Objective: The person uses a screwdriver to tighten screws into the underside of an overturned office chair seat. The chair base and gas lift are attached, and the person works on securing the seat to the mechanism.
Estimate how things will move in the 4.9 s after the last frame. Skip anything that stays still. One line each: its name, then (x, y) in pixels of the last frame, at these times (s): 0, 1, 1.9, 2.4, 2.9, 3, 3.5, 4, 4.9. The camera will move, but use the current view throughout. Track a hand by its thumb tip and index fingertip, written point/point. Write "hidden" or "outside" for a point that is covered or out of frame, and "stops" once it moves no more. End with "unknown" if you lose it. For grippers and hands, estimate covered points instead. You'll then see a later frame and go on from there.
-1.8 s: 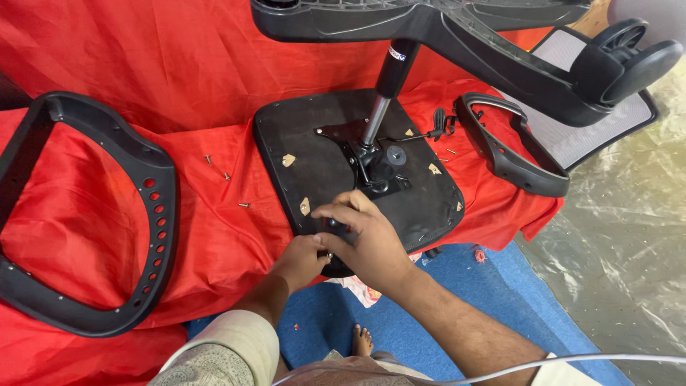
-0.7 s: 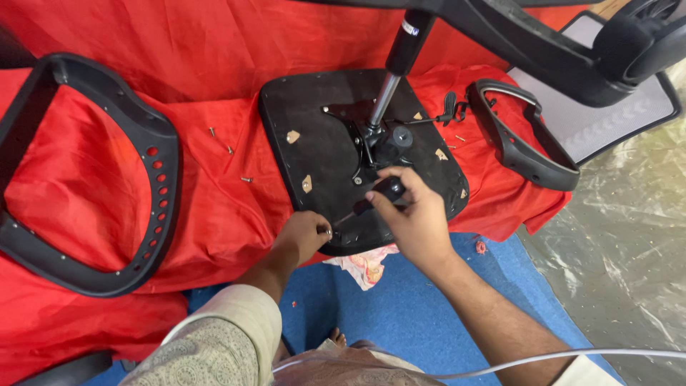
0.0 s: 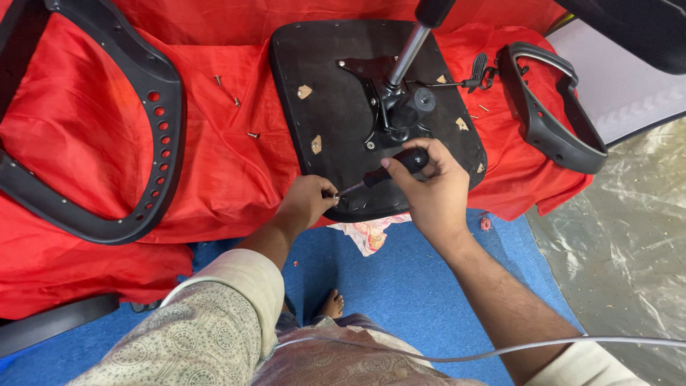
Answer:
black-handled screwdriver: (386, 173) (360, 169) (362, 179) (361, 180) (366, 190) (363, 191) (361, 197) (360, 195) (386, 163)
left hand: (336, 201)/(337, 193) (339, 210)/(339, 203) (345, 219)/(339, 215) (348, 214)/(344, 207) (347, 214)/(347, 211) (349, 210)/(347, 210) (354, 208)/(355, 203) (350, 198)/(351, 196) (343, 213)/(339, 205)
right hand: (387, 162)/(401, 151) (348, 178)/(351, 144) (343, 187)/(348, 164) (344, 197)/(350, 175) (356, 204)/(352, 176) (340, 204)/(350, 182) (352, 210)/(346, 185) (353, 206)/(344, 178) (375, 161)/(384, 141)

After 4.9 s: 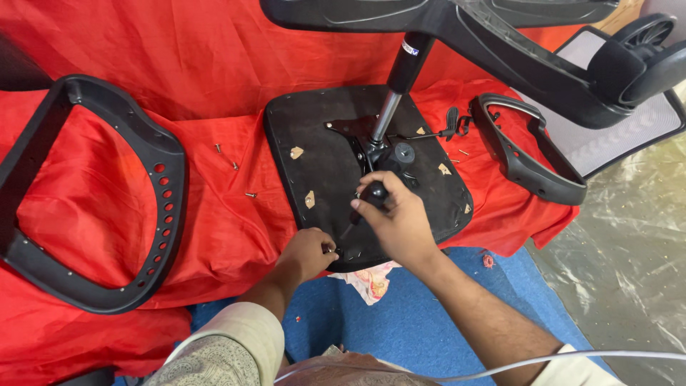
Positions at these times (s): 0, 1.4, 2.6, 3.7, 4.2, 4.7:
black-handled screwdriver: (364, 206) (369, 207) (347, 171) (332, 168) (326, 168) (332, 168)
silver screw: (331, 250) (255, 203) (272, 206) stops
left hand: (336, 256)/(333, 249) (259, 212)/(253, 209) (312, 231)/(312, 204) (316, 239)/(318, 206) (324, 231)/(320, 205) (315, 221)/(317, 201)
right hand: (355, 205)/(361, 187) (383, 194)/(392, 185) (345, 165)/(358, 150) (329, 171)/(333, 149) (316, 170)/(326, 152) (331, 178)/(332, 166)

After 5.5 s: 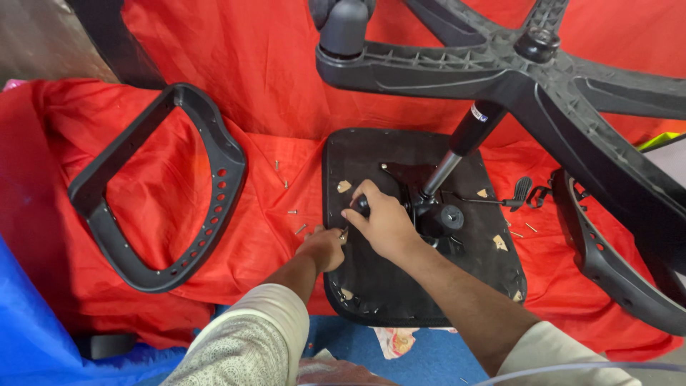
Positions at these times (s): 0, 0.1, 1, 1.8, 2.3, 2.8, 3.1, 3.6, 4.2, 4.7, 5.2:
left hand: (335, 254)/(345, 236) (333, 253)/(344, 238) (362, 234)/(354, 234) (362, 239)/(358, 235) (327, 250)/(340, 244) (336, 253)/(340, 248) (338, 249)/(337, 245) (343, 252)/(343, 247) (344, 251)/(339, 253) (335, 255)/(341, 254) (341, 251)/(340, 240)
right hand: (345, 213)/(357, 201) (347, 215)/(356, 204) (345, 219)/(341, 198) (350, 212)/(355, 188) (356, 208)/(354, 186) (351, 211)/(338, 187) (341, 216)/(335, 185) (337, 215)/(337, 198) (334, 219)/(334, 196) (329, 214)/(335, 201) (338, 215)/(331, 194)

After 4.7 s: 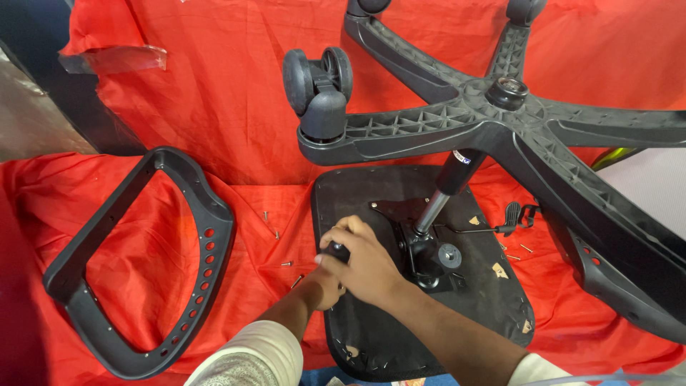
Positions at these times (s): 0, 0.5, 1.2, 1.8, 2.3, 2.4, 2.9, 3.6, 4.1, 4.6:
black-handled screwdriver: (339, 255) (338, 252) (346, 250) (342, 249) (342, 248) (341, 248) (338, 251) (346, 245) stops
right hand: (322, 263)/(325, 247) (331, 262)/(321, 241) (331, 252)/(333, 239) (331, 258)/(329, 240) (335, 256)/(324, 235) (331, 263)/(328, 242) (327, 257)/(317, 237) (336, 252)/(328, 232) stops

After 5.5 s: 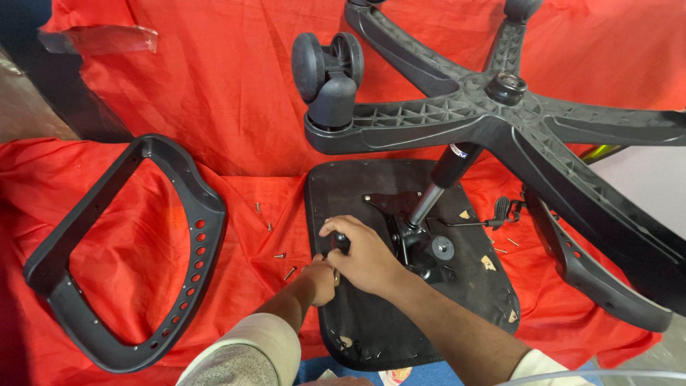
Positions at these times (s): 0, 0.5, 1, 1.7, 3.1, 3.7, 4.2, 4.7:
right hand: (332, 251)/(321, 233) (329, 246)/(325, 225) (327, 248)/(324, 229) (326, 243)/(320, 225) (328, 250)/(320, 223) (325, 249)/(322, 230) (314, 249)/(318, 242) (328, 253)/(323, 237)

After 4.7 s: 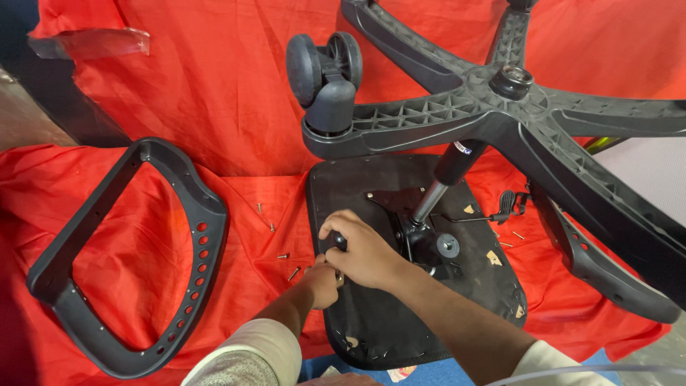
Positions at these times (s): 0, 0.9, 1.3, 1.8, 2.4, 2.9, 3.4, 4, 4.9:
right hand: (331, 253)/(325, 237) (332, 254)/(327, 234) (334, 259)/(332, 241) (341, 261)/(329, 240) (336, 256)/(329, 235) (341, 251)/(327, 230) (339, 248)/(328, 227) (340, 249)/(328, 224) (338, 239)/(335, 229)

